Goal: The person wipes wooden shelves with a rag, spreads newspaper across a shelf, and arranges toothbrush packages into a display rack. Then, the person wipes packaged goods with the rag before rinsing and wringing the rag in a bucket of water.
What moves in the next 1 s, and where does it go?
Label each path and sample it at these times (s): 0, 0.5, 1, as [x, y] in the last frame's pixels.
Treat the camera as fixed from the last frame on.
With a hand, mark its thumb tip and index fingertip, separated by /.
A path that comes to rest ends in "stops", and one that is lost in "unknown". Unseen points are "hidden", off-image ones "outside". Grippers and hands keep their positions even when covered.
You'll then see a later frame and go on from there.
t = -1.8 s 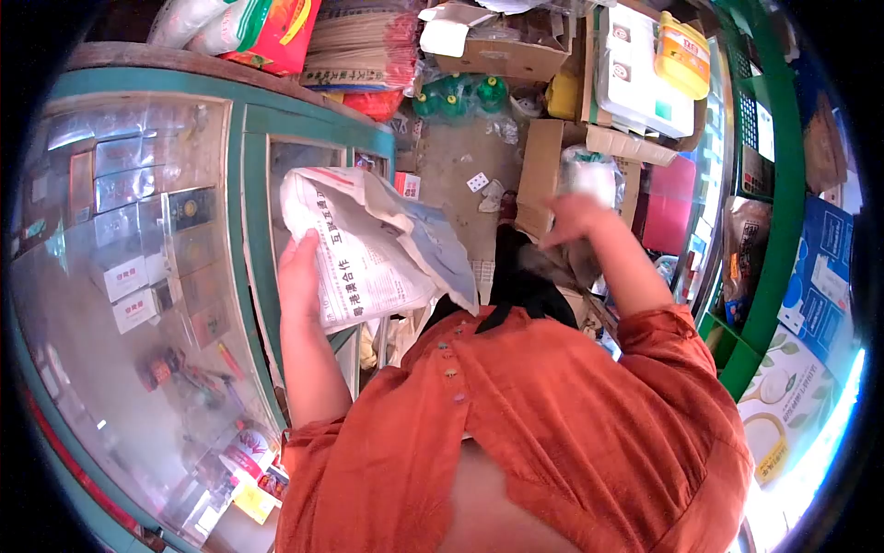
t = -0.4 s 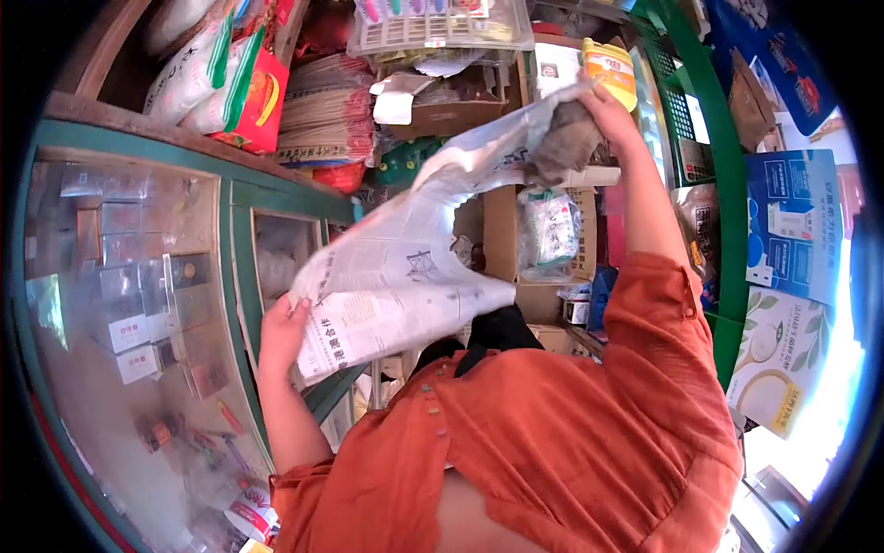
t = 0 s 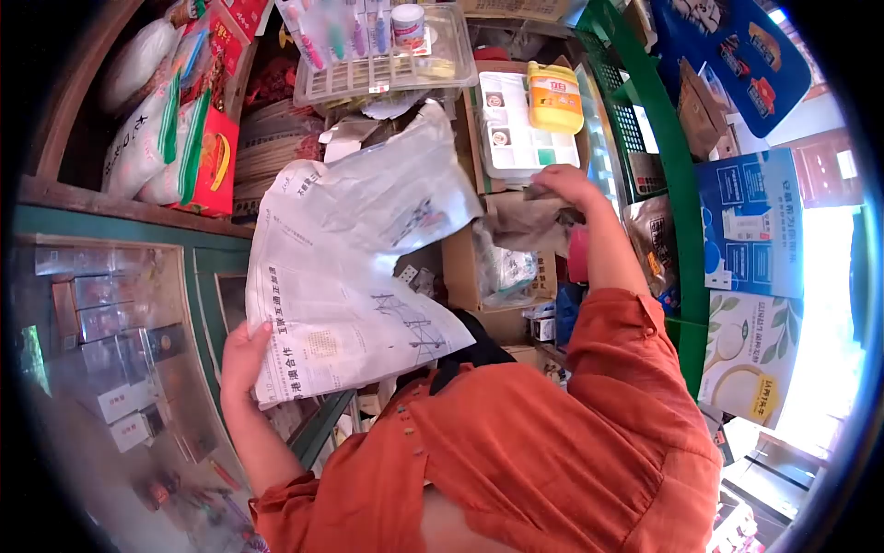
newspaper sheet: [352, 270] [312, 286] [232, 257]
gray-brown rag: [529, 218] [552, 151] [449, 45]
left hand: [268, 325]/[274, 323] [259, 295]/[260, 294] [196, 257]/[193, 262]
right hand: [536, 178]/[538, 183] [562, 110]/[547, 108] [496, 2]/[473, 2]

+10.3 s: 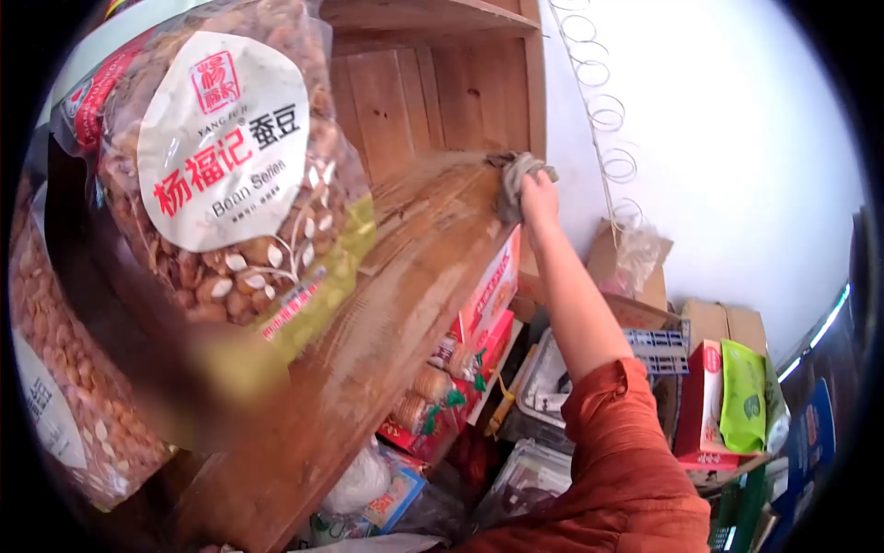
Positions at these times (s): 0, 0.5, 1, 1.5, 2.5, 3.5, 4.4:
newspaper sheet: [380, 546] outside outside outside outside outside outside
gray-brown rag: [519, 182] [521, 287] outside outside hidden hidden hidden
right hand: [524, 177]/[524, 172] [554, 270]/[539, 261] unknown

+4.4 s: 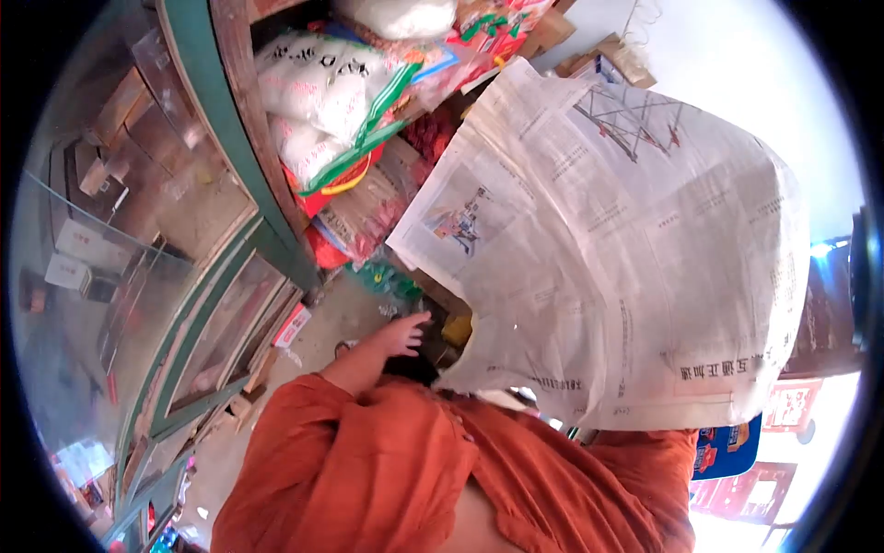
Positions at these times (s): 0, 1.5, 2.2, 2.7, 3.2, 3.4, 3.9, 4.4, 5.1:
newspaper sheet: [608, 249] [622, 229] [637, 178] [638, 192] [610, 137] [626, 117] [639, 109] [623, 80] [627, 82]
left hand: [424, 314]/[424, 318] [413, 177]/[426, 167] [499, 106]/[506, 79] outside outside outside outside outside outside
right hand: [757, 249]/[742, 237] [726, 330]/[716, 303] [747, 243]/[736, 211] [727, 290]/[720, 256] [704, 223]/[703, 211] [737, 197]/[743, 188] [732, 190]/[733, 178] [677, 160]/[670, 156] [666, 168]/[665, 169]

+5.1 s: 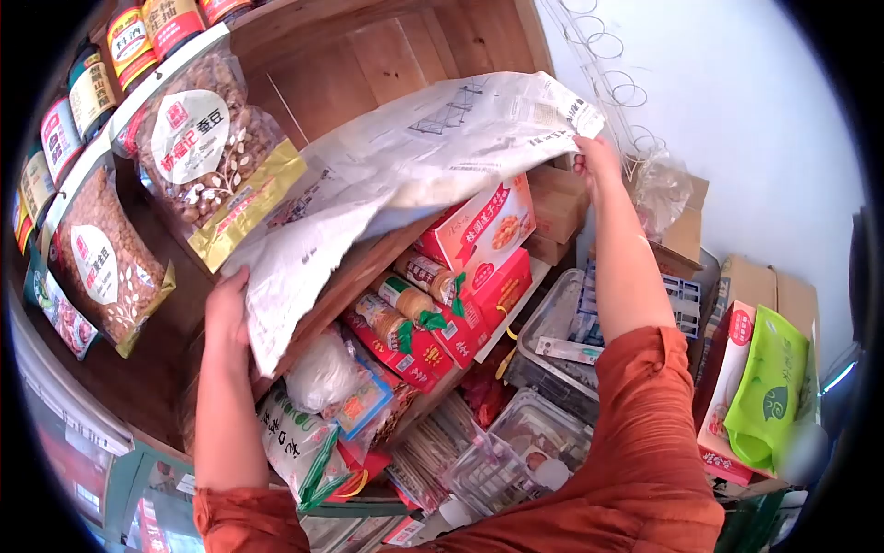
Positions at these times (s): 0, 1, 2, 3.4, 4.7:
newspaper sheet: [401, 173] [398, 233] [385, 199] [360, 306] [294, 291]
left hand: [246, 265]/[254, 260] [302, 382]/[310, 328] [242, 323]/[248, 315] [214, 443]/[222, 439] [171, 426]/[168, 426]
right hand: [572, 136]/[576, 137] [596, 155]/[600, 133] [582, 115]/[598, 105] [564, 122]/[574, 126] [539, 98]/[539, 91]

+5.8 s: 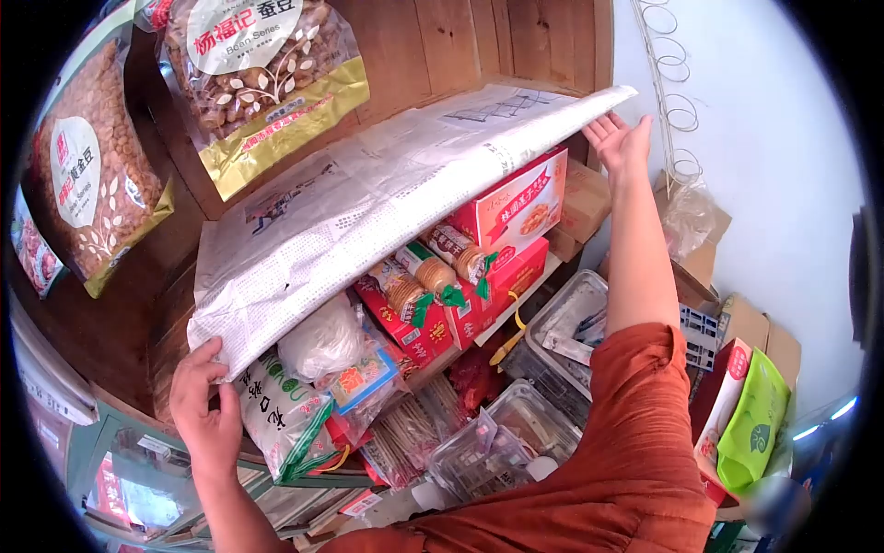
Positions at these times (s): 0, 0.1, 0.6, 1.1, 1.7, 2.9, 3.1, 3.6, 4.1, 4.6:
newspaper sheet: [394, 194] [394, 192] [400, 173] [427, 161] [431, 159] [455, 153] [452, 153] [459, 156] [458, 163] [427, 175]
left hand: [222, 390]/[219, 377] [220, 388]/[218, 375] [246, 353]/[248, 340] [273, 318]/[277, 310] [321, 318]/[318, 268] [417, 247]/[435, 199] [422, 224]/[424, 185] [415, 243]/[416, 190] [368, 264]/[369, 210] [333, 282]/[325, 223]
right hand: [638, 110]/[607, 111] [617, 87]/[596, 96] [577, 100]/[597, 98] [507, 200]/[497, 136] [546, 161]/[525, 131] [472, 185]/[467, 157] [462, 166]/[472, 150] [506, 132]/[519, 114] [553, 102]/[560, 97] [577, 91]/[578, 92]

